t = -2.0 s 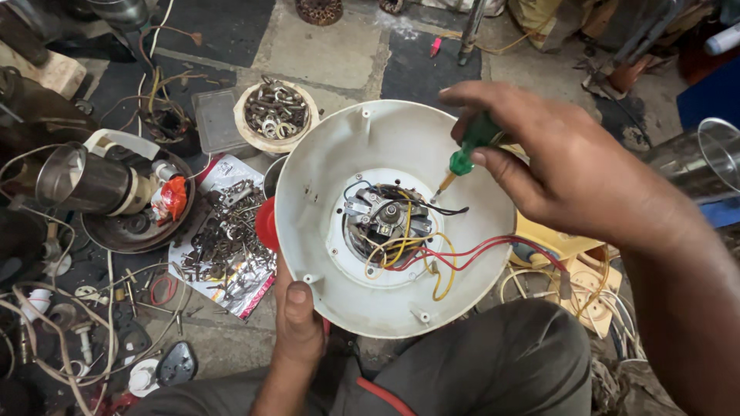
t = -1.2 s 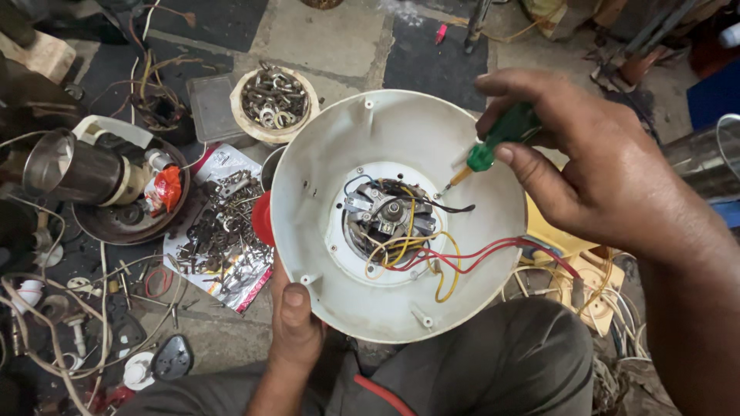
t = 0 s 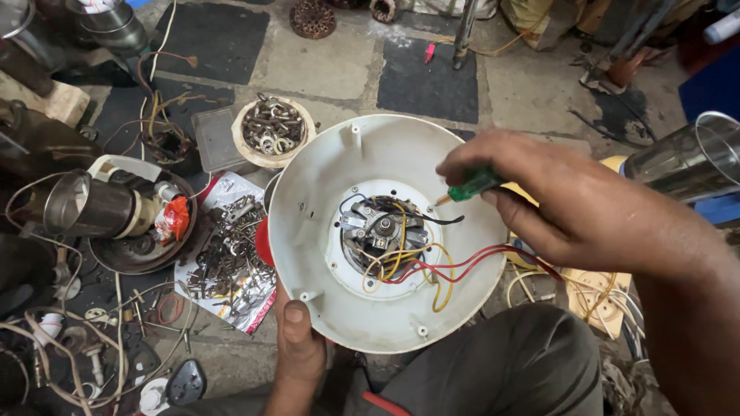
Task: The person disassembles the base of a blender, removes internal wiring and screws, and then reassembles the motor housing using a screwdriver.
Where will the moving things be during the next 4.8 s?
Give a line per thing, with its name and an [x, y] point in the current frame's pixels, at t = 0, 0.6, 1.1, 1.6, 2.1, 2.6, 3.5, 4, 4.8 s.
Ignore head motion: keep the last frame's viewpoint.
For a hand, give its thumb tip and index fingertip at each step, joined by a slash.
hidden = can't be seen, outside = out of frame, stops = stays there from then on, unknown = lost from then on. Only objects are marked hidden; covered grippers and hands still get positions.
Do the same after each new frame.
white blender motor housing: [386, 232] [384, 229] [387, 230] [385, 231] [387, 231] [389, 228] [367, 239] [367, 239] [358, 240]
green-handled screwdriver: [466, 188] [474, 204] [468, 184] [465, 185] [455, 164] [453, 166] [459, 181] [455, 186] [457, 189]
left hand: [292, 313]/[306, 233] [292, 309]/[305, 234] [291, 310]/[305, 236] [290, 312]/[304, 237] [292, 309]/[306, 234] [298, 307]/[307, 234] [295, 301]/[292, 230] [287, 308]/[288, 229] [283, 311]/[287, 235]
right hand: [499, 202]/[454, 164] [490, 213]/[464, 184] [494, 187]/[481, 163] [488, 187]/[477, 164] [456, 156]/[456, 112] [452, 170]/[465, 117] [458, 173]/[476, 151] [475, 196]/[470, 174] [460, 185]/[480, 168]

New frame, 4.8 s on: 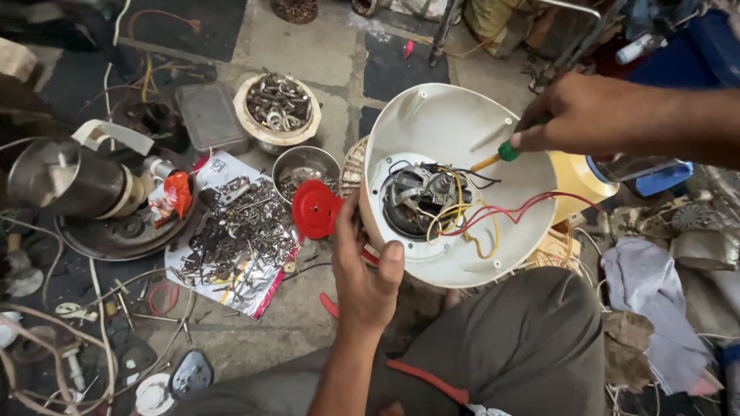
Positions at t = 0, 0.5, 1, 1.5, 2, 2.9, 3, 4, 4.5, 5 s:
white blender motor housing: [452, 187] [455, 187] [453, 189] [445, 191] [450, 194] [453, 189] [451, 190] [451, 188] [410, 169] [433, 173]
green-handled screwdriver: [506, 153] [511, 152] [504, 153] [498, 153] [502, 155] [507, 158] [508, 162] [558, 129] [493, 274] [495, 240]
left hand: [395, 249]/[359, 192] [393, 253]/[358, 193] [390, 253]/[355, 195] [394, 245]/[354, 194] [390, 255]/[356, 198] [395, 247]/[357, 194] [393, 250]/[356, 195] [387, 242]/[359, 196] [348, 195]/[351, 181] [393, 230]/[366, 201]
right hand: [515, 147]/[525, 136] [533, 158]/[514, 145] [547, 152]/[509, 137] [529, 158]/[498, 133] [508, 159]/[508, 142] [515, 156]/[509, 142] [529, 174]/[500, 149] [583, 155]/[573, 125] [489, 261]/[488, 244] [514, 207]/[476, 216]

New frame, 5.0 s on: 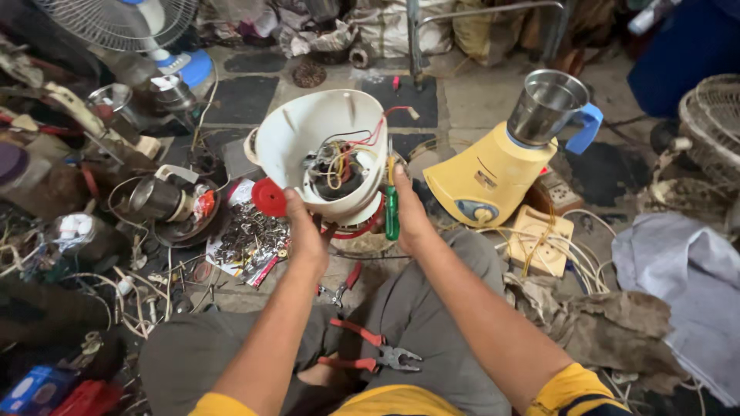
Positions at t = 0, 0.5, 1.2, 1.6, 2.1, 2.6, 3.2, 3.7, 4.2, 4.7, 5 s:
white blender motor housing: [324, 158] [337, 162] [336, 151] [337, 147] [331, 151] [327, 149] [329, 152] [329, 154] [322, 158] stops
green-handled screwdriver: [391, 206] [399, 203] [490, 176] [342, 90] [277, 99] [278, 105] [295, 121] [286, 124] [281, 134] [278, 134] [278, 128]
left hand: [286, 196]/[301, 189] [275, 173]/[297, 172] [263, 139]/[303, 150] [264, 136]/[305, 141] [260, 138]/[301, 142] [255, 137]/[300, 141] stops
right hand: [394, 175]/[375, 189] [394, 171]/[384, 181] [468, 144]/[472, 150] [354, 77]/[351, 49] [282, 93]/[273, 65] [282, 99]/[272, 74] [308, 111]/[311, 99] [300, 116]/[296, 106] [297, 119]/[291, 115] [290, 126]/[282, 112] [288, 124]/[293, 113]

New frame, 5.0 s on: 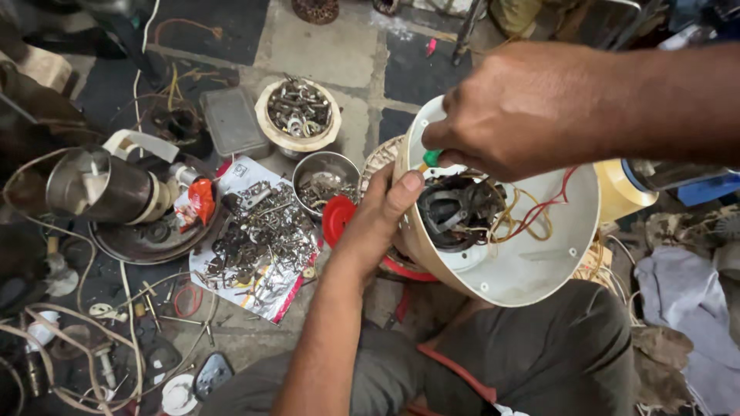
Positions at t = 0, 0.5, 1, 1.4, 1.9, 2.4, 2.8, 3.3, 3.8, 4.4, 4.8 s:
white blender motor housing: [497, 210] [491, 214] [495, 211] [504, 214] [492, 213] [502, 214] [503, 213] [500, 208] [508, 219] [521, 207] [529, 211]
green-handled screwdriver: [432, 157] [437, 160] [440, 154] [440, 161] [434, 160] [455, 155] [447, 155] [453, 150] [659, 143] [611, 232] [705, 290]
left hand: [408, 183]/[404, 163] [409, 186]/[407, 170] [411, 183]/[405, 165] [418, 184]/[410, 163] [411, 180]/[407, 161] [419, 181]/[411, 166] [414, 178]/[406, 160] [413, 176]/[409, 162] [444, 203]/[405, 159] [553, 322]/[580, 306] [489, 346]/[505, 340]
right hand: [463, 161]/[463, 139] [514, 138]/[461, 129] [460, 164]/[454, 132] [482, 165]/[478, 144] [499, 152]/[458, 140] [473, 169]/[450, 138] [471, 161]/[447, 142] [453, 156]/[457, 128] [705, 145]/[715, 96] [640, 238]/[672, 181] [689, 287]/[692, 263]

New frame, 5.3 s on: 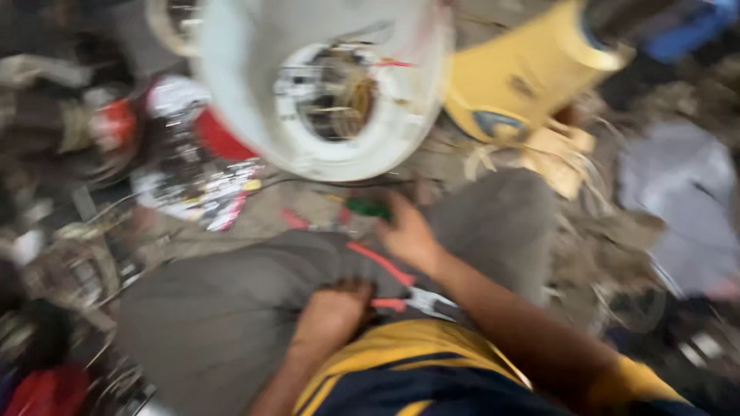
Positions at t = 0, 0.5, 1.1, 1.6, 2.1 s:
long screwdriver with yellow shaft and green handle: hidden hidden [532, 288] [501, 275] [688, 123]
left hand: [370, 315]/[365, 297] [376, 315]/[381, 277] [380, 303]/[383, 271] [487, 273]/[520, 233] [474, 76]/outside
right hand: [379, 218]/[381, 189] [501, 292]/[494, 288] [541, 304]/[537, 296] [544, 311]/[540, 275] outside/[639, 12]

